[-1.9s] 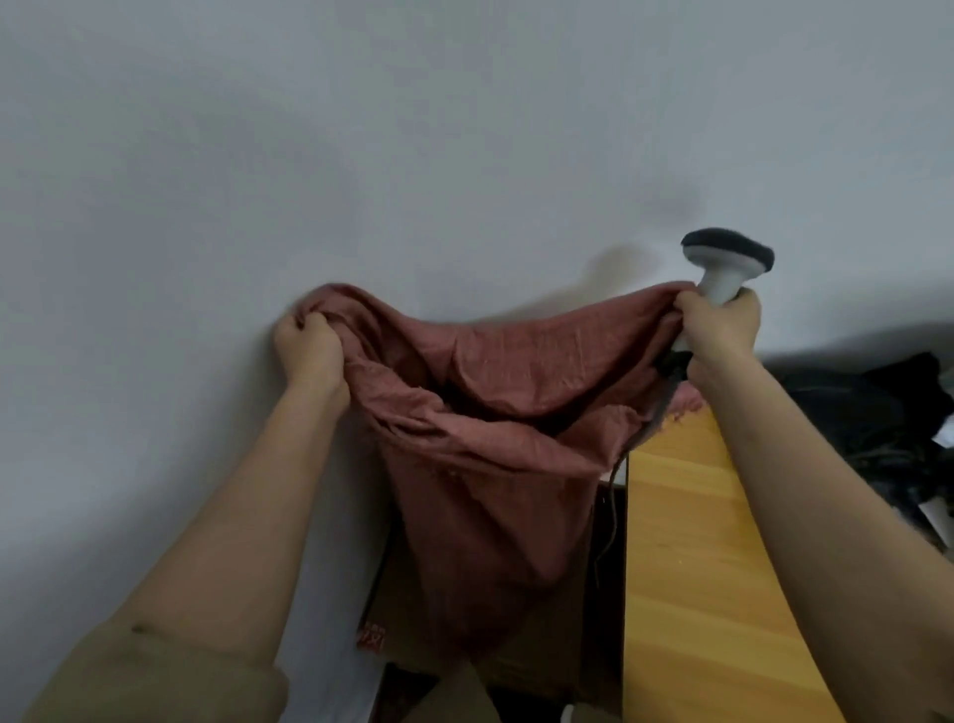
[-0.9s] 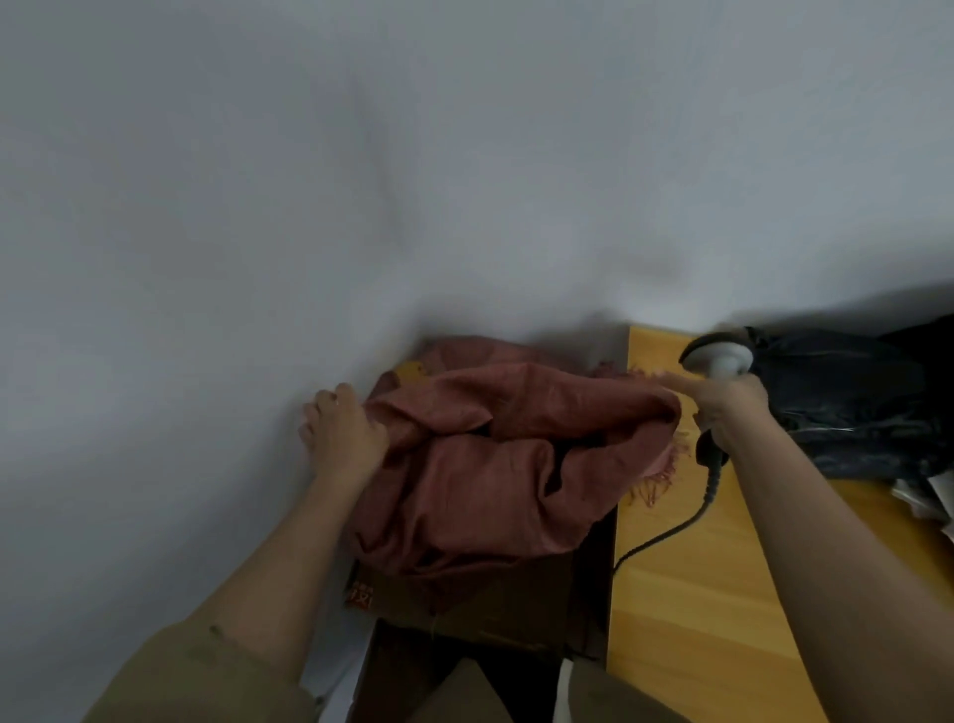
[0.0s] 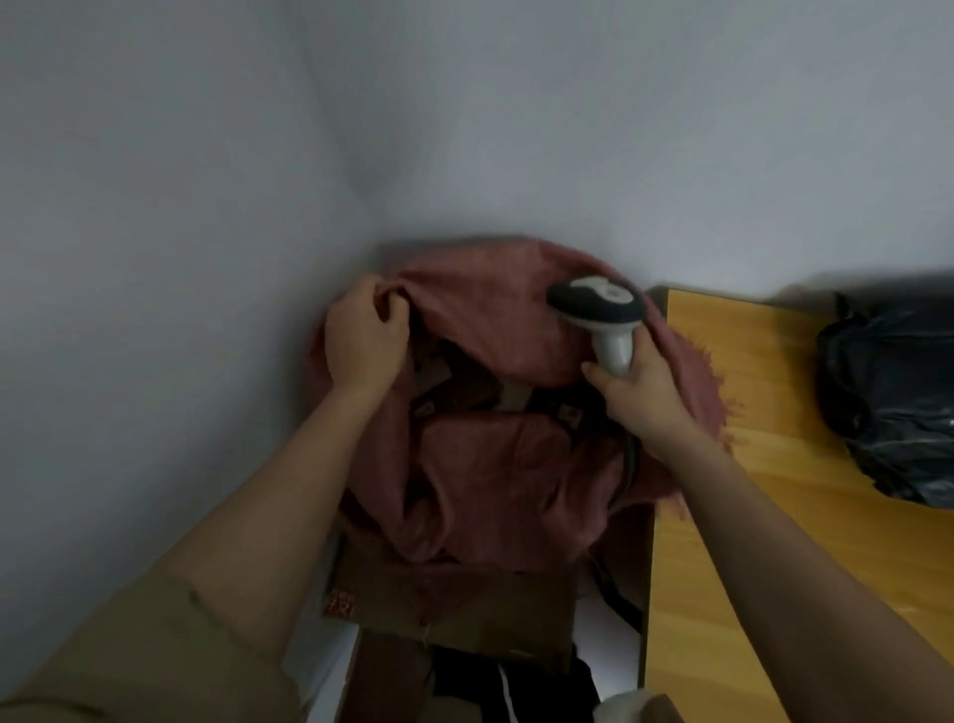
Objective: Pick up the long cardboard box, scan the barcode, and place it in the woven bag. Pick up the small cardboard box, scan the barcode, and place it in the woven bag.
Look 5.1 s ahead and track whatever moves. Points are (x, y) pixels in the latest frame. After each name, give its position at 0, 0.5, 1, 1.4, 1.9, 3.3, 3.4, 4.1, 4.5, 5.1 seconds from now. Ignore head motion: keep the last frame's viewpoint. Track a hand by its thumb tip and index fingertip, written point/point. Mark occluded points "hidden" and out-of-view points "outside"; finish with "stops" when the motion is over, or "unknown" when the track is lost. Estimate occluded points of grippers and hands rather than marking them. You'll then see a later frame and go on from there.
red woven bag: (499, 417) (502, 419) (503, 453) (495, 469) (487, 481) (504, 488) stops
gray barcode scanner: (611, 337) (617, 321) (634, 313) (630, 338) (690, 400) hidden hidden outside outside outside
left hand: (387, 291)/(385, 291) (473, 422)/(452, 390) (421, 533)/(415, 522) (490, 511)/(462, 458) (461, 541)/(460, 510) outside outside outside outside outside
right hand: (583, 366)/(605, 306) (597, 348)/(614, 302) (608, 344)/(629, 295) (608, 369)/(626, 313) (645, 425)/(656, 408) outside outside outside outside outside

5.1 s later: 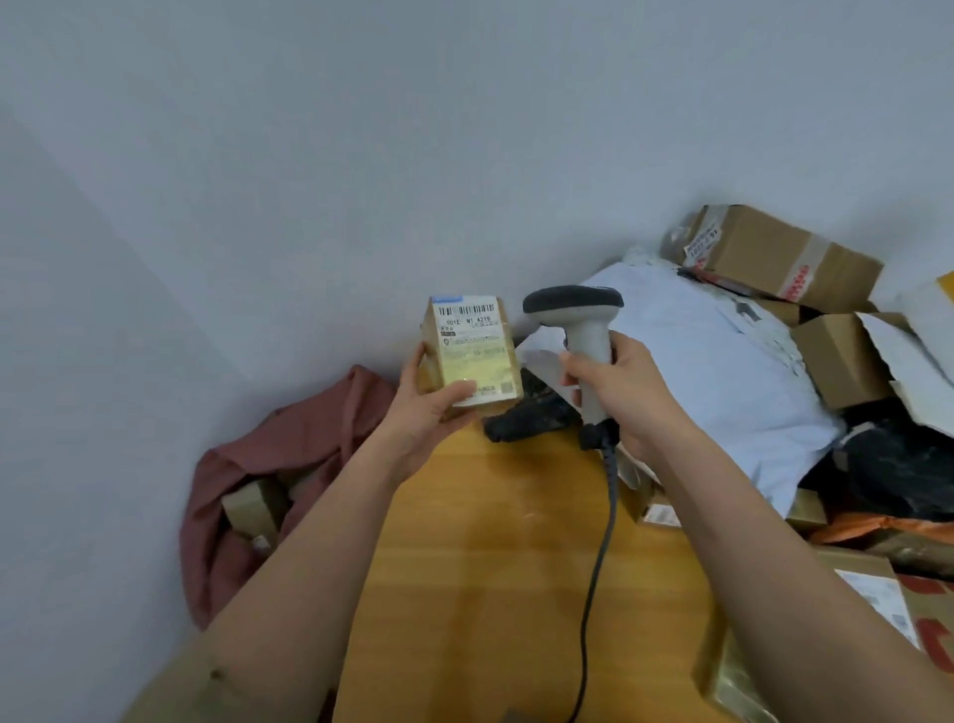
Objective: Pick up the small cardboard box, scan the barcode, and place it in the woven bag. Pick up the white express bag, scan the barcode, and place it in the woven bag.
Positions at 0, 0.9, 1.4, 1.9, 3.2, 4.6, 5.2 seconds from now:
gray barcode scanner: (586, 340) (507, 304) (557, 302) (532, 325) (358, 382) (799, 408) (880, 435)
small cardboard box with yellow label: (471, 353) (387, 404) (399, 411) (372, 439) (265, 429) (266, 439) (266, 439)
white express bag: (708, 365) (708, 365) (708, 365) (708, 365) (708, 365) (708, 365) (735, 406)
left hand: (476, 391)/(426, 345) (409, 425)/(396, 419) (422, 436)/(407, 424) (390, 444)/(374, 454) (259, 450)/(242, 459) (580, 423)/(641, 371) (579, 407)/(632, 382)
right hand: (560, 347)/(565, 347) (491, 287)/(488, 329) (544, 274)/(533, 315) (513, 293)/(505, 332) (342, 379)/(346, 393) (775, 395)/(756, 412) (855, 424)/(828, 436)

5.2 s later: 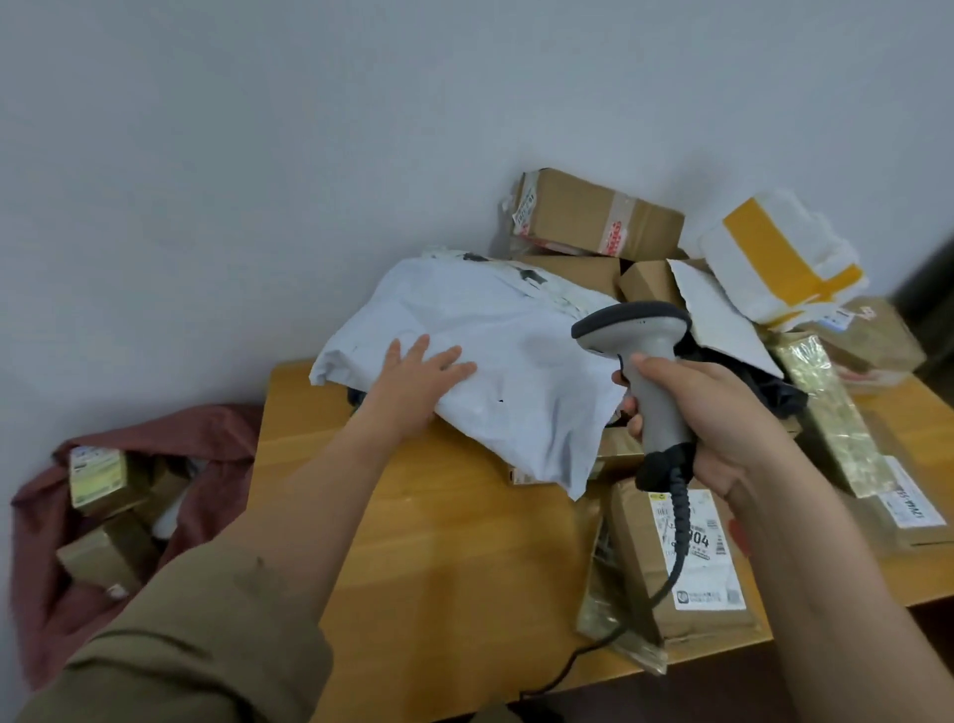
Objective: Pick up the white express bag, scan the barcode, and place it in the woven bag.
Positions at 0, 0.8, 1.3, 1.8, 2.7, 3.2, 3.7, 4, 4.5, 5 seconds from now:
gray barcode scanner: (645, 365) (500, 359) (454, 432) (431, 457) (387, 473) (319, 500) (307, 512) (305, 503) (321, 509) (357, 502)
white express bag: (484, 358) (311, 414) (378, 526) (386, 531) (369, 559) (376, 557) (383, 545) (372, 547) (367, 534) (363, 532)
left hand: (422, 384)/(471, 351) (183, 458)/(189, 463) (387, 581)/(351, 518) (376, 612)/(358, 535) (331, 628)/(346, 548) (303, 623)/(274, 562) (323, 625)/(285, 568) (293, 636)/(209, 634) (281, 647)/outside (313, 622)/(330, 643)
right hand: (624, 359)/(611, 373) (477, 357)/(475, 370) (431, 434)/(436, 444) (410, 460)/(417, 473) (365, 479)/(374, 488) (297, 488)/(314, 516) (283, 496)/(303, 523) (284, 488)/(298, 520) (291, 490)/(304, 526) (327, 485)/(337, 517)

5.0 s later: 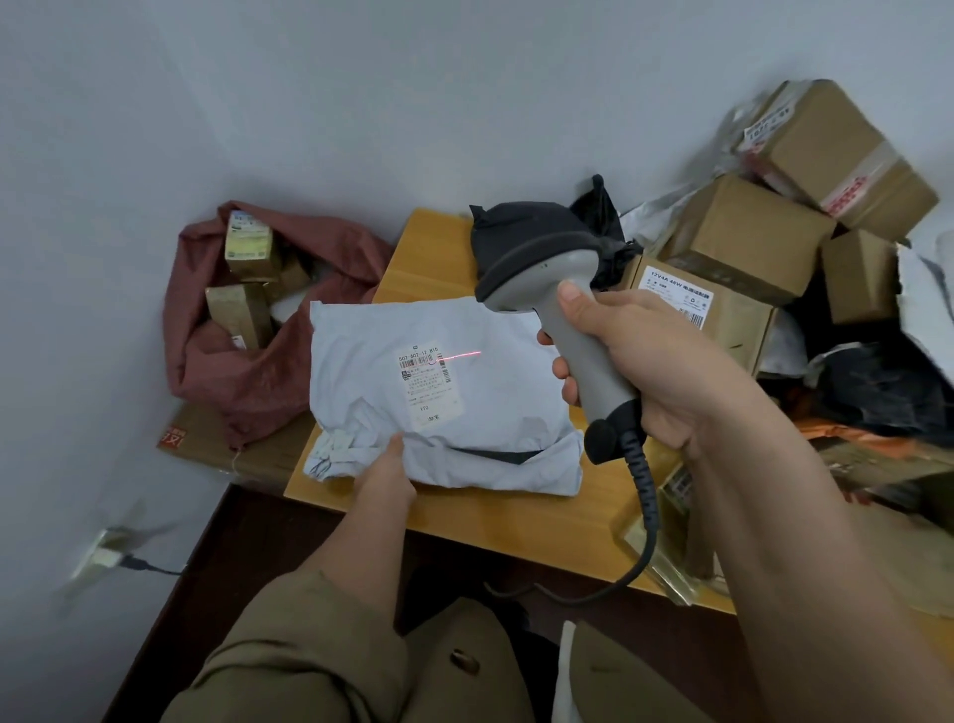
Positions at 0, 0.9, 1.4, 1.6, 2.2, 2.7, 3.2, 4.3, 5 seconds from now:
red woven bag: (261, 328) (261, 328) (261, 328) (261, 328) (202, 306) (155, 278) (196, 292) (237, 311) (270, 334)
gray barcode scanner: (566, 310) (397, 213) (343, 265) (369, 254) (348, 233) (319, 202) (303, 213) (218, 262) (330, 292)
white express bag: (435, 391) (304, 323) (273, 331) (296, 304) (289, 285) (253, 248) (255, 273) (263, 282) (263, 282)
left hand: (402, 429)/(406, 452) (216, 271)/(232, 266) (193, 256)/(216, 266) (184, 274)/(202, 293) (175, 316)/(169, 325) (91, 264)/(102, 259) (131, 275)/(148, 294) (101, 282)/(118, 284) (116, 314)/(122, 318)
right hand: (552, 282)/(538, 318) (351, 228)/(387, 209) (314, 280)/(335, 266) (338, 261)/(365, 253) (324, 254)/(345, 234) (283, 214)/(325, 202) (281, 243)/(289, 230) (183, 285)/(199, 275) (304, 310)/(334, 303)

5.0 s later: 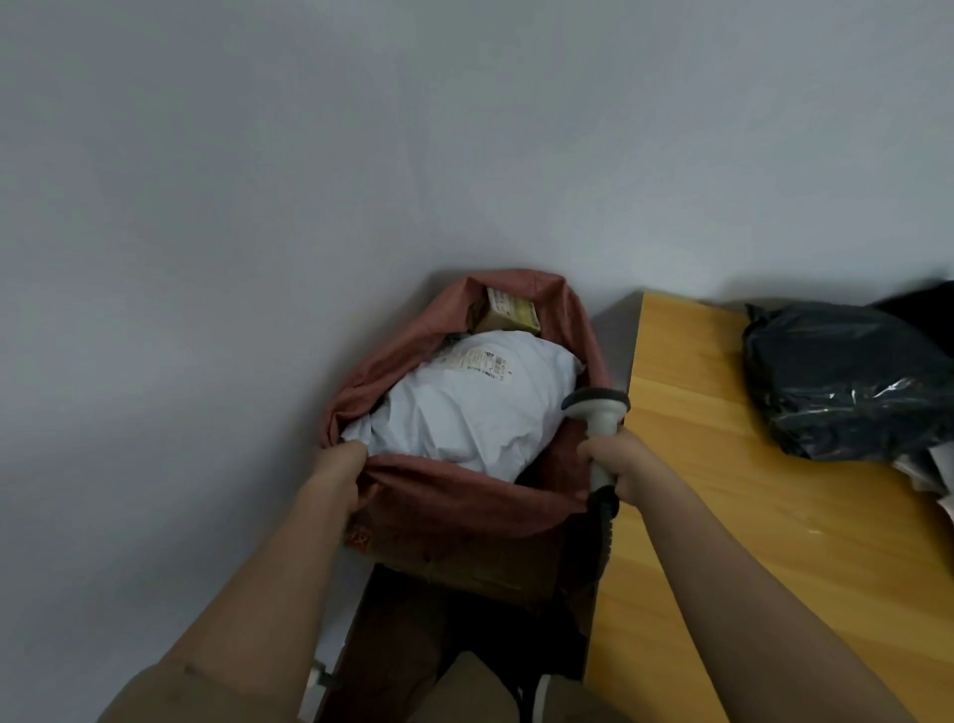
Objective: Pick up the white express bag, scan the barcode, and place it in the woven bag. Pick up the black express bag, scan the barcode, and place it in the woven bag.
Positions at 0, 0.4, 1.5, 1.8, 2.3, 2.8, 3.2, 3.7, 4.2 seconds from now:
red woven bag: (470, 432) (472, 440) (484, 414) (496, 410) (456, 401) stops
gray barcode scanner: (599, 428) (619, 384) (652, 400) (740, 401) outside outside outside outside outside
black express bag: (847, 379) (847, 379) (847, 379) (847, 379) (847, 379) (822, 373) (833, 386) (797, 439) (762, 468)
left hand: (364, 453)/(357, 446) (366, 425)/(353, 425) (355, 397)/(328, 388) (442, 379)/(413, 356) (764, 443)/(740, 415) (823, 471)/(828, 428) (823, 447)/(835, 456) (759, 484)/(764, 501) (827, 510)/(810, 450)
right hand: (579, 457)/(593, 433) (593, 414)/(602, 405) (625, 443)/(628, 419) (704, 437)/(711, 412) outside outside outside outside outside

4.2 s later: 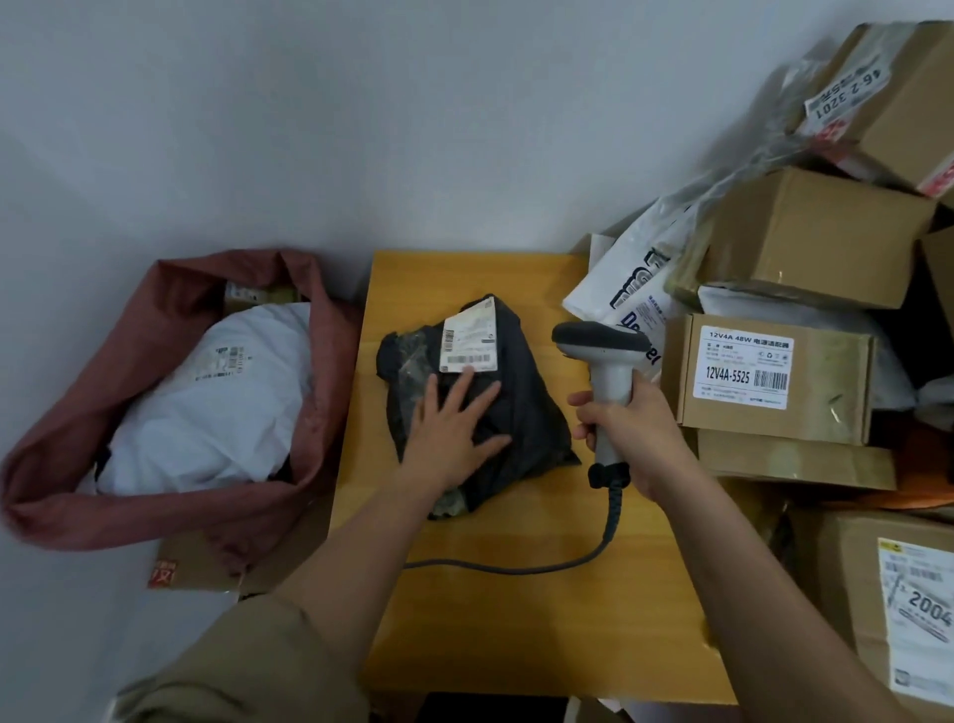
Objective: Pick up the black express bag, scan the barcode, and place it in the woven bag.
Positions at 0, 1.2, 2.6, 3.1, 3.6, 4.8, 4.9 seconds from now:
gray barcode scanner: (608, 380) (629, 397) (734, 426) (612, 394) (386, 339) (507, 345) (616, 361)
black express bag: (474, 402) (533, 448) (533, 437) (497, 420) (248, 345) (198, 380) (198, 380)
left hand: (507, 430)/(495, 376) (532, 449)/(530, 427) (484, 488)/(474, 500) (386, 380)/(427, 385) (105, 341)/(121, 347) (338, 376)/(345, 322) (419, 378)/(420, 322)
right hand: (579, 412)/(588, 376) (619, 358)/(604, 396) (731, 374)/(691, 404) (575, 406)/(583, 391) (343, 355)/(368, 335) (457, 355)/(482, 340) (563, 370)/(583, 354)

